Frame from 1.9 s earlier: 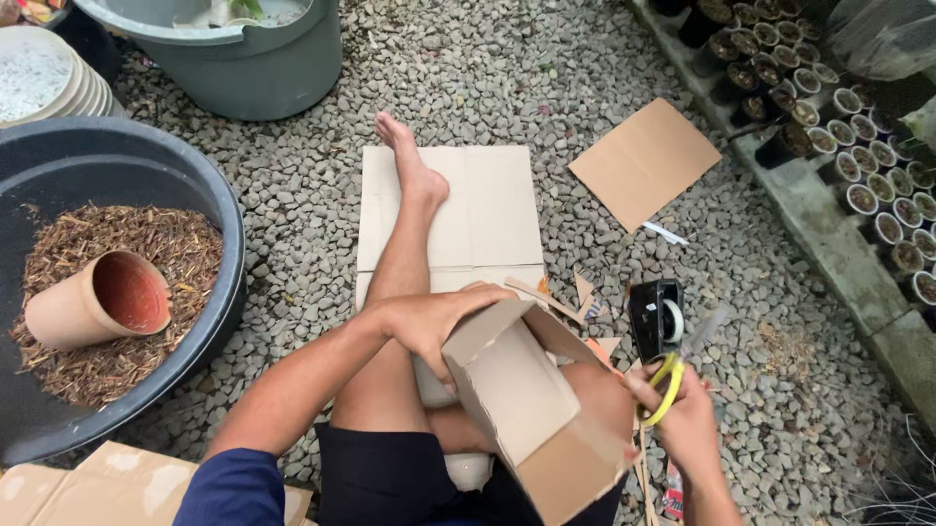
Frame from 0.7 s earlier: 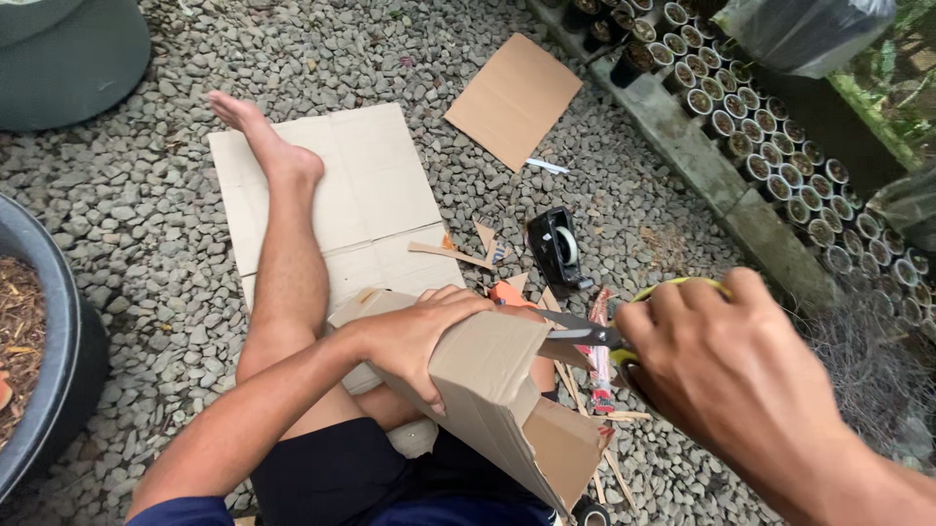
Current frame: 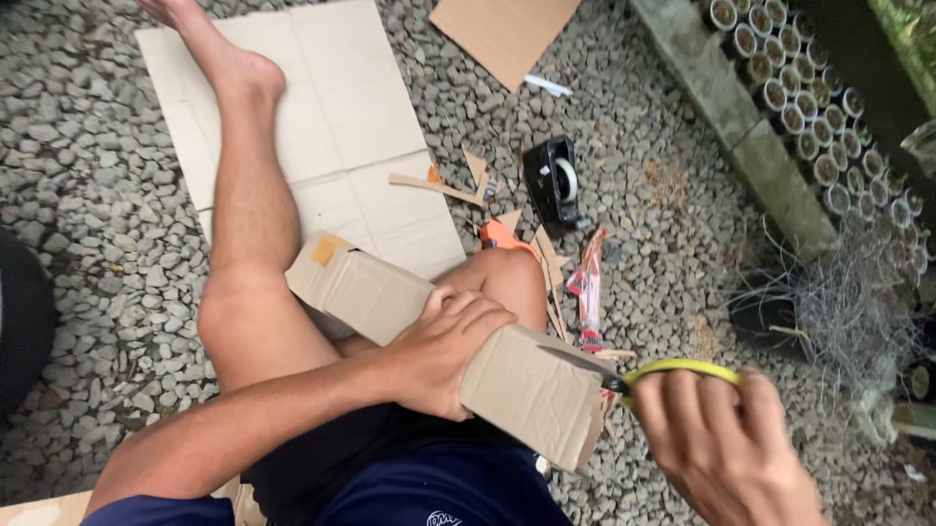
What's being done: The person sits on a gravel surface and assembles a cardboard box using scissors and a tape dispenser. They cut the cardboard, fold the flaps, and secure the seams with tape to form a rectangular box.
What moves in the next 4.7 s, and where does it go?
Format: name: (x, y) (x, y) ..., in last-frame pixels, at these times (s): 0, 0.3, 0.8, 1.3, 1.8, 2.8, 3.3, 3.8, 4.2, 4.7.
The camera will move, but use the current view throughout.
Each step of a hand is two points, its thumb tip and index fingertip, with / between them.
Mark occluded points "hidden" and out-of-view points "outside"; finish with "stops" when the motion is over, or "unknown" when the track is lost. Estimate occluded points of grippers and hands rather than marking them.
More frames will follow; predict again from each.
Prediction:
open cardboard box: (446, 343) (448, 348) (456, 344) (435, 339) (439, 336) (422, 336) (428, 328) (426, 325) (430, 325) (430, 316)
yellow-handled scissors: (626, 383) (628, 391) (690, 348) (580, 264) (522, 235) (613, 197) (561, 187) (552, 188) (548, 202) (692, 306)
left hand: (467, 414)/(510, 321) (475, 416)/(512, 321) (429, 379)/(480, 268) (386, 341)/(455, 247) (382, 335)/(449, 237) (368, 326)/(443, 235) (371, 318)/(444, 229) (372, 317)/(446, 227) (376, 317)/(447, 229) (408, 330)/(468, 230)
right hand: (657, 392)/(695, 390) (640, 398)/(685, 402) (693, 389)/(737, 353) (616, 274)/(646, 246) (570, 251)/(586, 242) (551, 245)/(568, 234) (498, 226)/(527, 209) (497, 223)/(531, 205) (496, 230)/(534, 222) (660, 354)/(685, 343)

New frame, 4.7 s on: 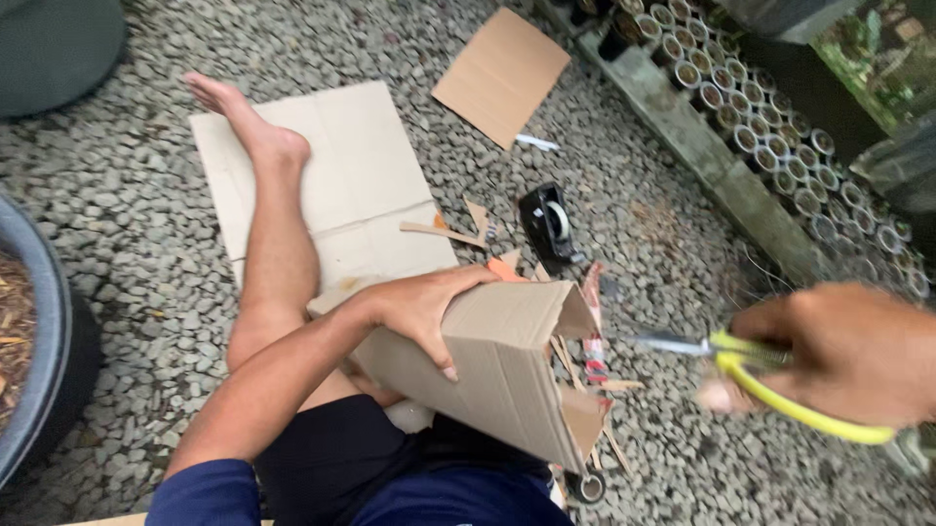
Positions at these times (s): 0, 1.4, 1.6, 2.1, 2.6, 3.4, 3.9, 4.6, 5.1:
open cardboard box: (468, 365) (454, 284) (463, 285) (451, 281) (460, 343) (443, 302) (414, 289) (409, 287) (401, 285)
yellow-handled scissors: (724, 352) (647, 365) (649, 366) (656, 361) (656, 327) (502, 332) (525, 297) (406, 159) (445, 151)
left hand: (448, 378)/(502, 284) (517, 322)/(502, 234) (514, 328)/(505, 234) (489, 322)/(488, 226) (372, 340)/(447, 240) (404, 283)/(409, 234) (360, 257)/(381, 202) (353, 238)/(371, 203) (355, 233)/(372, 205)
right hand: (695, 400)/(722, 390) (637, 403)/(722, 388) (651, 386)/(714, 377) (669, 398)/(725, 372) (630, 327)/(629, 305) (490, 314)/(483, 305) (498, 283)/(500, 264) (414, 191)/(427, 169) (469, 168)/(472, 158)

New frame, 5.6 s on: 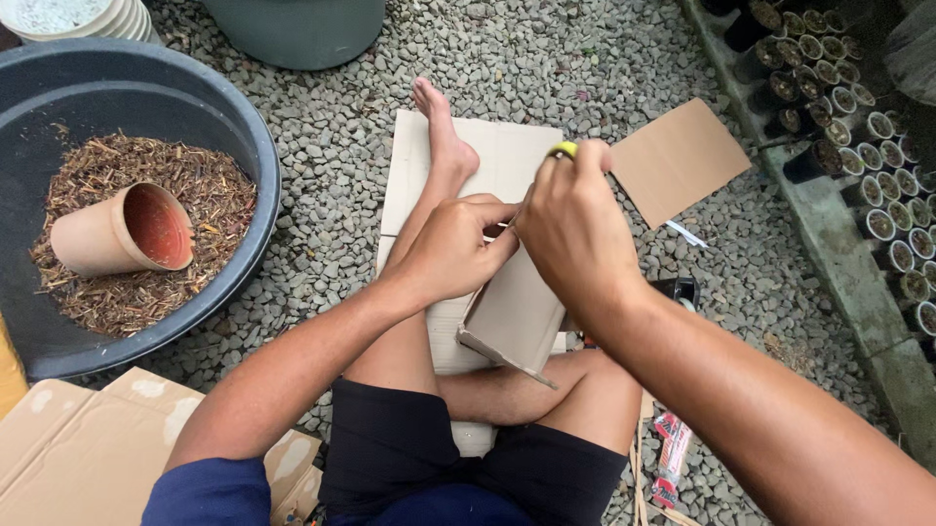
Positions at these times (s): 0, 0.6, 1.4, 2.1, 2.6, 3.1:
open cardboard box: (515, 310) (522, 305) (528, 307) (531, 275) (552, 286) (522, 287)
yellow-handled scissors: (559, 155) (547, 145) (646, 326) (720, 461) hidden hidden
left hand: (515, 232)/(531, 209) (508, 231)/(520, 215) (517, 237)/(522, 225) (502, 194)/(525, 175) (489, 247)/(528, 207) (459, 175)/(481, 152)
right hand: (554, 213)/(578, 205) (544, 202)/(557, 211) (533, 216)/(548, 216) (731, 432)/(752, 428) (716, 386)/(731, 371) (575, 242)/(586, 194)

